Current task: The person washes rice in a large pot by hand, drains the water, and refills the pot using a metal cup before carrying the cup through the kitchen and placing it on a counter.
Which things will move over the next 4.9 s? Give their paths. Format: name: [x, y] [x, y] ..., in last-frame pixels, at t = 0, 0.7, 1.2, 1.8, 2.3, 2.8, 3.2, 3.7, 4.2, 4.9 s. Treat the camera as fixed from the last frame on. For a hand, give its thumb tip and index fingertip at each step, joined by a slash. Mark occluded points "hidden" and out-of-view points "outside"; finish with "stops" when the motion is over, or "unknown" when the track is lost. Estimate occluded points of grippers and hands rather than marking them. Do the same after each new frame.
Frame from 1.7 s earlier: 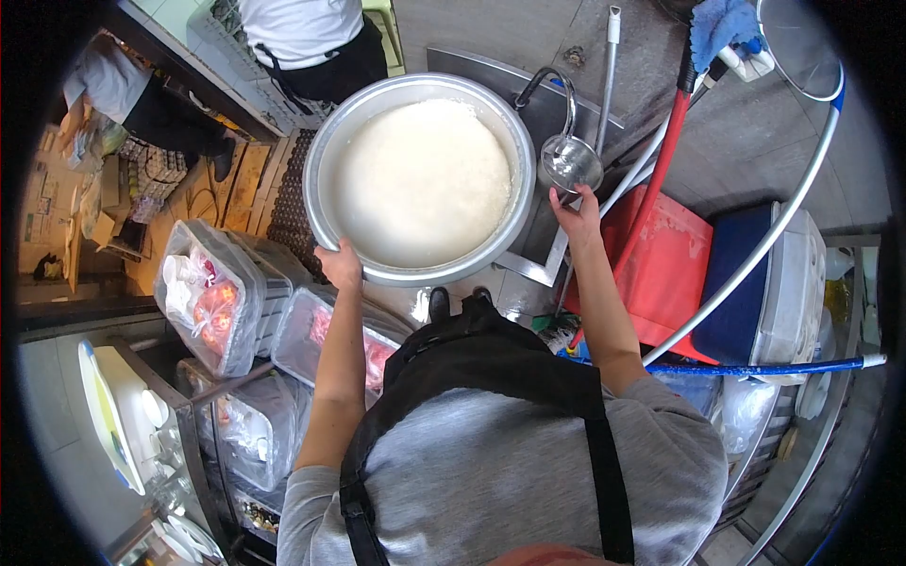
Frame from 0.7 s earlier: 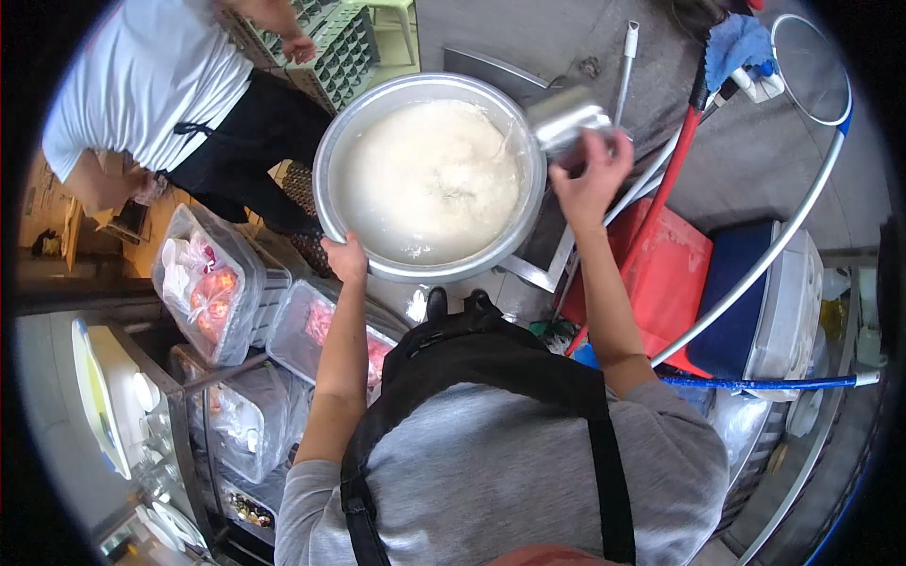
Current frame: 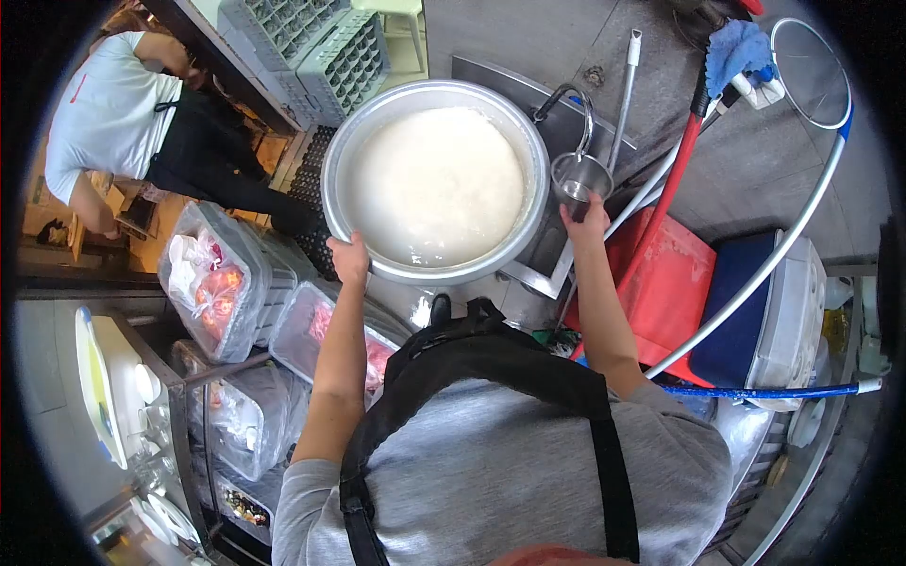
metal cup: [580, 181] [583, 179] [582, 176] [582, 177] [583, 177] [583, 177] [584, 177] [584, 177] [583, 180] [516, 147]
right hand: [590, 192]/[596, 201] [585, 191]/[588, 196] [585, 191]/[588, 194] [587, 191]/[586, 191] [588, 191]/[586, 192] [588, 194]/[585, 191] [588, 193]/[586, 192] [588, 192]/[586, 192] [589, 197]/[587, 195] [519, 185]/[528, 144]

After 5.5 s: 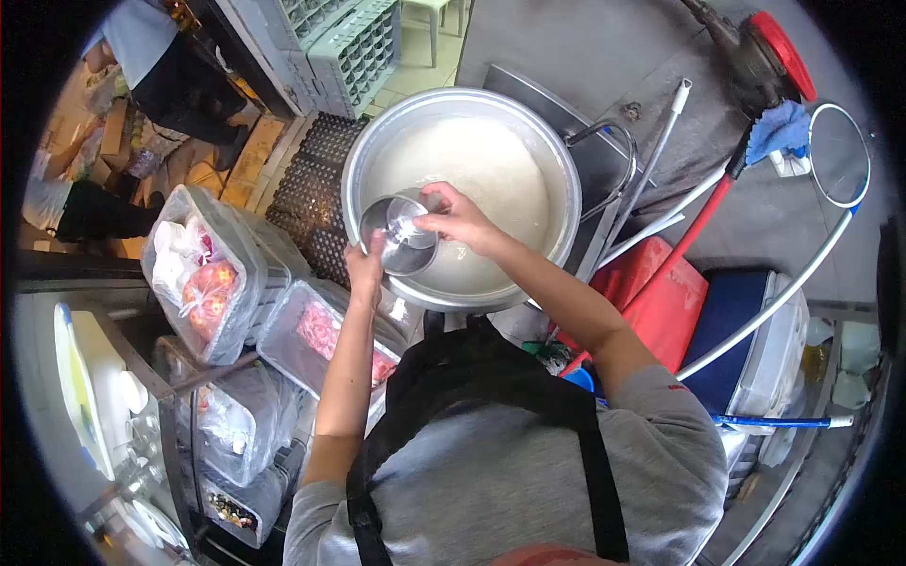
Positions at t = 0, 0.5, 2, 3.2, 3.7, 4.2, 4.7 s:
metal cup: [402, 232] [378, 232] [371, 232] [369, 224] [458, 212] [625, 251] [607, 221]
left hand: [378, 233]/[374, 231] [358, 239]/[367, 238] [359, 251]/[365, 242] [357, 243]/[368, 241] [429, 222]/[399, 213] [368, 218]/[337, 218] [360, 226]/[346, 236]
right hand: [424, 217]/[425, 194] [459, 144]/[459, 137] [454, 174]/[443, 173] [439, 229]/[443, 229] [502, 230]/[501, 191] [638, 271]/[635, 258] [615, 241]/[608, 235]

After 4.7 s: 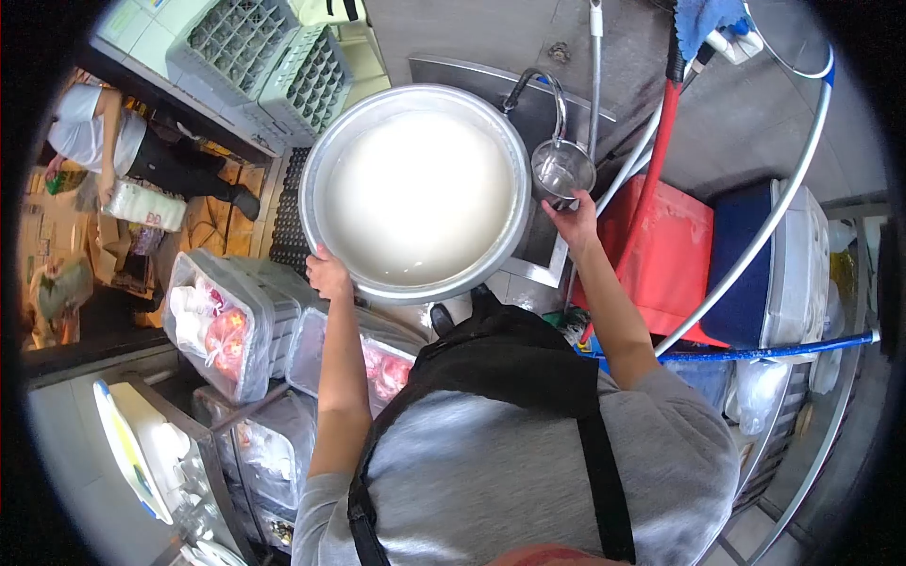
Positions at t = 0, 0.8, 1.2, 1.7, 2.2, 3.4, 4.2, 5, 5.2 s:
metal cup: [562, 171] [562, 174] [562, 175] [563, 176] [563, 176] [567, 179] [455, 112] [563, 168] [563, 169]
right hand: [574, 189]/[569, 185] [573, 192]/[572, 188] [573, 193]/[571, 190] [573, 194]/[573, 190] [575, 195]/[574, 190] [581, 199]/[576, 192] [478, 153]/[474, 101] [578, 180]/[578, 178] [575, 181]/[571, 180]

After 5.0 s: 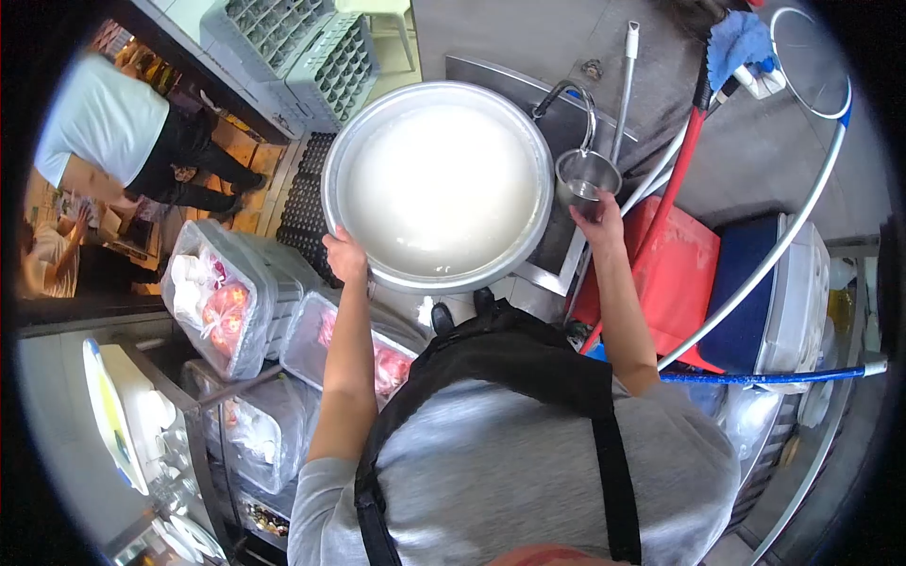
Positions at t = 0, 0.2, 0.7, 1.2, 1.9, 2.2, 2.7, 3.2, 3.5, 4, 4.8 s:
metal cup: [586, 180] [585, 181] [587, 182] [587, 180] [586, 182] [587, 182] [586, 184] [588, 185] [591, 193] [522, 140] [311, 226]
left hand: [340, 226]/[335, 239] [339, 225]/[336, 240] [340, 225]/[336, 239] [338, 224]/[334, 237] [341, 224]/[336, 238] [341, 225]/[334, 237] [340, 225]/[335, 238] [340, 225]/[335, 238] [340, 225]/[336, 238] [338, 225]/[332, 234] [306, 239]/[314, 240]
right hand: [600, 192]/[598, 191] [596, 193]/[592, 192] [596, 200]/[597, 199] [595, 200]/[598, 200] [596, 201]/[592, 200] [594, 202]/[597, 200] [595, 202]/[596, 200] [599, 205]/[595, 202] [604, 212]/[602, 209] [522, 172]/[548, 134] [444, 229]/[440, 228]

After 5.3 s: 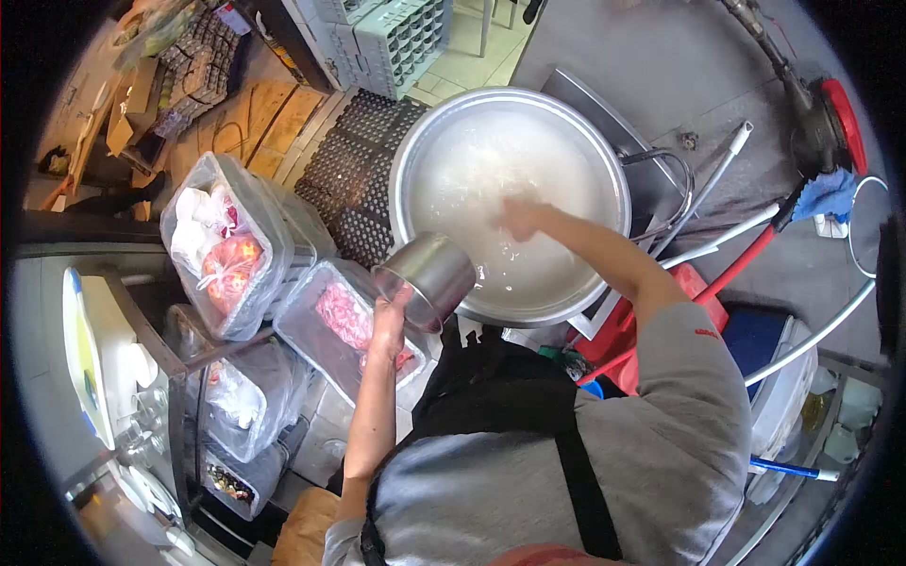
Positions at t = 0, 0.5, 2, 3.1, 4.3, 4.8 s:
metal cup: [425, 280] [423, 266] [423, 260] [413, 259] [432, 273] [430, 268]
left hand: [406, 289]/[408, 278] [414, 281]/[420, 281] [414, 276]/[422, 279] [406, 283]/[418, 281] [438, 289]/[433, 286] [439, 284]/[434, 283]
right hand: [505, 237]/[488, 228] [481, 153]/[472, 150] [503, 193]/[501, 198] [658, 214]/[661, 211] [603, 171]/[592, 172] [635, 172]/[621, 164]

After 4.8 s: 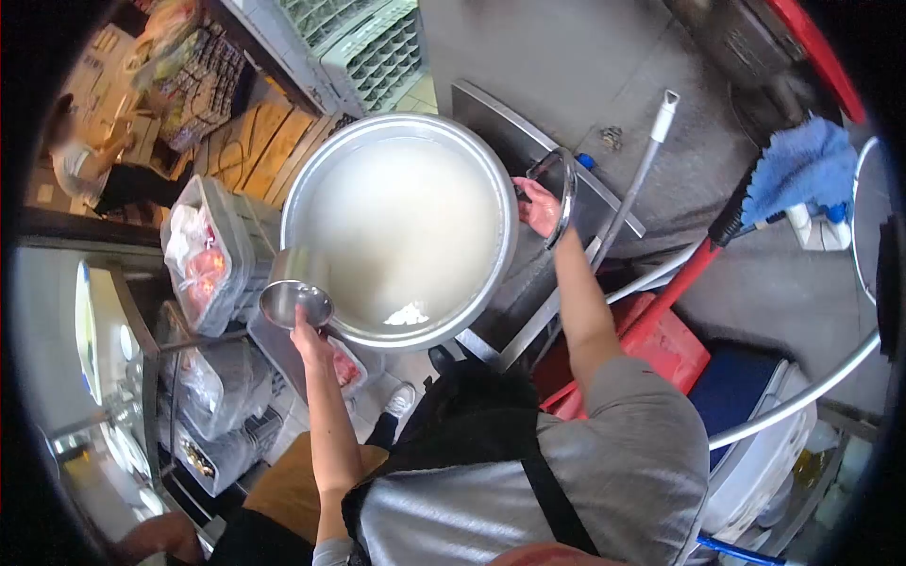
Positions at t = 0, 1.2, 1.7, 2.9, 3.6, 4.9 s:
metal cup: [296, 289] [314, 285] [330, 291] [355, 289] [365, 290] [397, 353]
left hand: [297, 303]/[304, 302] [314, 302]/[316, 301] [325, 308]/[327, 306] [342, 311]/[336, 306] [350, 308]/[341, 313] [373, 374]/[363, 359]
right hand: [528, 185]/[516, 177] [496, 258]/[506, 252] [510, 245]/[512, 237] [518, 236]/[519, 227] [518, 234]/[521, 229] [516, 238]/[526, 225]

